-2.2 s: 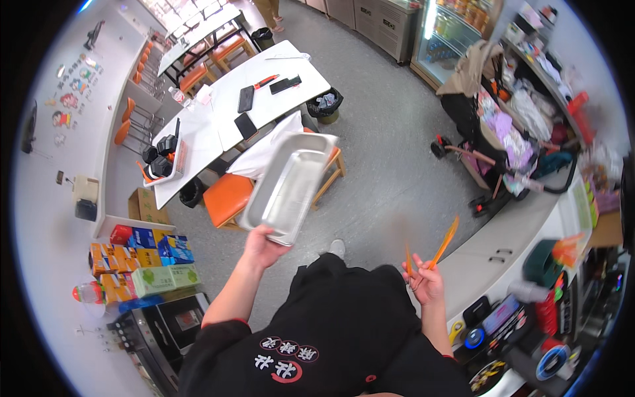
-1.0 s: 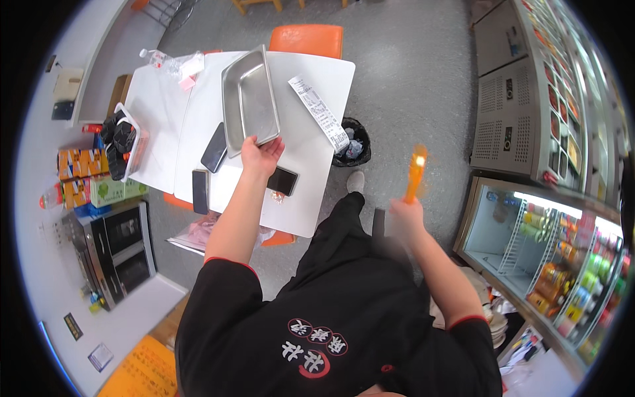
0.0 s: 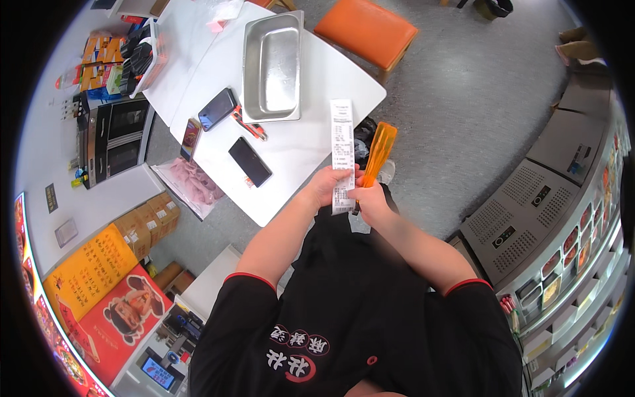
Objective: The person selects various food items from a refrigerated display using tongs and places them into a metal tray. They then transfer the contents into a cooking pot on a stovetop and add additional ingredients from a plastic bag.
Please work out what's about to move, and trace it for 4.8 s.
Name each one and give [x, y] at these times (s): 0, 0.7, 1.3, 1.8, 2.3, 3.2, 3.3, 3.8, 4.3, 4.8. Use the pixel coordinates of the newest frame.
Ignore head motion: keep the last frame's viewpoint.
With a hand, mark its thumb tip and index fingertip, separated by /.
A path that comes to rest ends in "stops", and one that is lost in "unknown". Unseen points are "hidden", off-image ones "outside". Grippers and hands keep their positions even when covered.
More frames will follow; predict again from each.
stainless steel tray: [273, 66] [273, 66] [268, 69] [281, 76] [406, 160] [548, 260] [560, 245] [602, 164] [602, 104] hidden
orange plastic tongs: [377, 159] [430, 53] [324, 58] [329, 72] [451, 209] [533, 285] [546, 272] [610, 234] hidden hidden
long paper order receipt: [342, 156] [371, 167] [227, 126] [227, 102] [317, 132] [537, 219] [551, 202] [601, 130] hidden hidden
left hand: [350, 168]/[357, 167] [364, 209]/[374, 200] [242, 146]/[251, 152] [240, 122]/[247, 118] [314, 172]/[322, 164] [507, 242]/[505, 238] [524, 224]/[521, 223] [590, 142]/[586, 142] unknown
right hand: [346, 191]/[356, 180] [386, 100]/[392, 80] [308, 87]/[329, 81] [315, 103]/[323, 96] [402, 214]/[412, 206] [513, 280]/[518, 278] [529, 266]/[533, 263] [608, 216]/[605, 223] unknown

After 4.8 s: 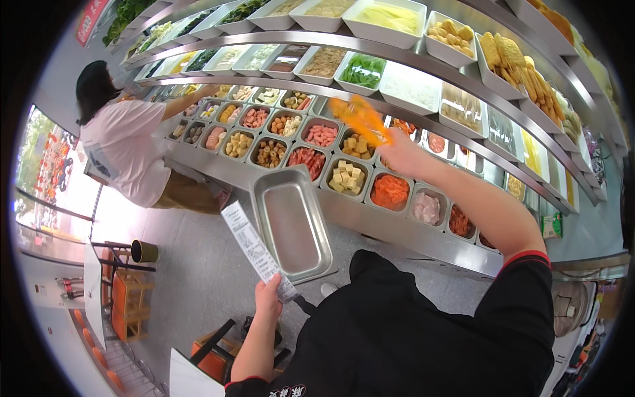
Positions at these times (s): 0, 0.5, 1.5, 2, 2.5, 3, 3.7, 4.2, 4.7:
stainless steel tray: [292, 223] [313, 142] [314, 131] [311, 127] [313, 125] [301, 129] [285, 124] [279, 129] [278, 126]
orange plastic tongs: [364, 123] [359, 78] [341, 134] [329, 120] [369, 86] [363, 83] [299, 126] [300, 118] [291, 121]
long paper order receipt: [257, 251] [272, 155] [277, 136] [271, 136] [273, 135] [260, 143] [246, 148] [238, 151] [236, 149]
bunch of green vegetable strips: [362, 71] [355, 70] [309, 131] [306, 130] [308, 130] [294, 133] [276, 131] [276, 131] [271, 130]
left hand: [278, 276]/[280, 269] [278, 182]/[284, 180] [280, 162]/[287, 160] [276, 164]/[281, 162] [278, 161]/[283, 159] [268, 172]/[273, 169] [261, 176]/[266, 172] [252, 172]/[260, 168] [251, 177]/[258, 172]
right hand: [378, 147]/[384, 139] [372, 84]/[378, 94] [352, 148]/[359, 152] [345, 137]/[350, 135] [380, 105]/[384, 102] [372, 101]/[383, 93] [316, 136]/[322, 130] [318, 132]/[320, 122] [308, 134]/[311, 126]

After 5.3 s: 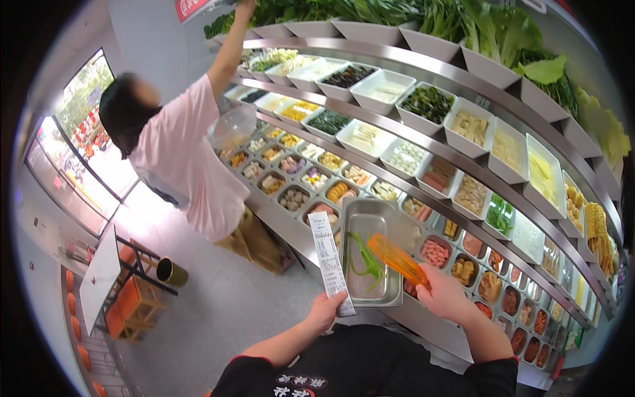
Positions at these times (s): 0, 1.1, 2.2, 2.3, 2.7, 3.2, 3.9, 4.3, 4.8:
stainless steel tray: [372, 252] [275, 161] [294, 98] [295, 97] [296, 89] [289, 82] [282, 94] [288, 96] [280, 95]
orange plastic tongs: [400, 262] [332, 45] [319, 9] [314, 13] [312, 10] [318, 8] [294, 42] [316, 7] [317, 4]
long paper order receipt: [330, 263] [229, 173] [254, 113] [255, 112] [257, 102] [254, 95] [246, 110] [253, 112] [246, 110]
bunch of green vegetable strips: [366, 260] [271, 166] [288, 105] [289, 104] [290, 96] [285, 91] [283, 105] [288, 108] [280, 107]
bunch of cilantro: [372, 10] [372, 10] [372, 10] [372, 10] [343, 19] [342, 23] [314, 114] [316, 119] [304, 120]
left hand: [343, 293]/[348, 292] [233, 205]/[247, 202] [264, 133]/[272, 130] [263, 131]/[273, 128] [266, 119]/[274, 117] [262, 107]/[270, 107] [255, 125]/[264, 123] [261, 128]/[270, 124] [255, 126]/[265, 125]
right hand: [419, 288]/[420, 265] [339, 53]/[347, 44] [325, 6]/[335, 8] [319, 11]/[328, 12] [318, 12]/[324, 16] [330, 6]/[336, 13] [308, 31]/[325, 41] [323, 3]/[337, 7] [324, 4]/[330, 8]

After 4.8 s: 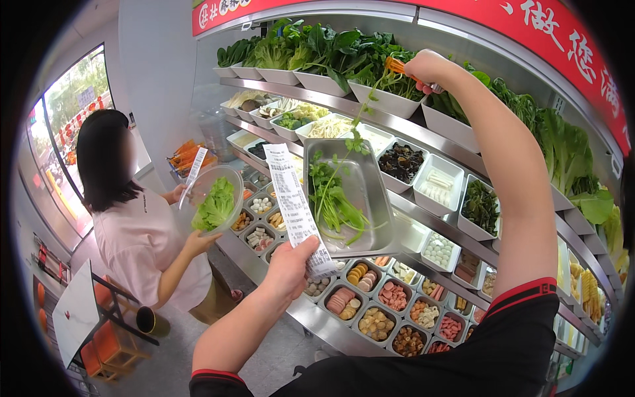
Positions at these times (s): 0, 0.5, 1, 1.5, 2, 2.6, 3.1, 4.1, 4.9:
stainless steel tray: [349, 197] [358, 190] [371, 190] [362, 192] [356, 202] [359, 199] [373, 240] [370, 284] [369, 284]
orange plastic tongs: [401, 67] [428, 67] [410, 89] [428, 107] [404, 198] [414, 161] [465, 208] [443, 264] [415, 290]
long paper order receipt: [297, 208] [307, 201] [316, 199] [308, 202] [305, 214] [309, 209] [314, 244] [317, 284] [319, 285]
bunch of green vegetable strips: [348, 213] [358, 207] [372, 208] [363, 212] [357, 226] [360, 222] [373, 262] [371, 301] [369, 306]
bunch of cilantro: [326, 191] [337, 185] [350, 184] [338, 187] [337, 207] [342, 203] [360, 236] [358, 279] [357, 285]
bunch of cilantro: [385, 71] [401, 72] [395, 84] [377, 86] [347, 196] [354, 187] [379, 220] [374, 266] [367, 270]
single cilantro sprig: [371, 98] [371, 98] [371, 98] [371, 98] [371, 98] [386, 168] [412, 210] [396, 269] [385, 264]
left hand: [315, 238]/[322, 233] [323, 229]/[330, 223] [333, 227]/[340, 223] [325, 229]/[332, 222] [323, 238]/[330, 233] [327, 235]/[334, 234] [326, 284]/[336, 278] [324, 320]/[333, 315] [327, 324]/[336, 321]
right hand: [410, 71]/[417, 79] [440, 73]/[447, 81] [429, 94]/[440, 101] [449, 116]/[454, 130] [434, 217]/[440, 222] [445, 189]/[441, 183] [489, 232]/[491, 213] [473, 275]/[466, 266] [436, 297]/[433, 304]

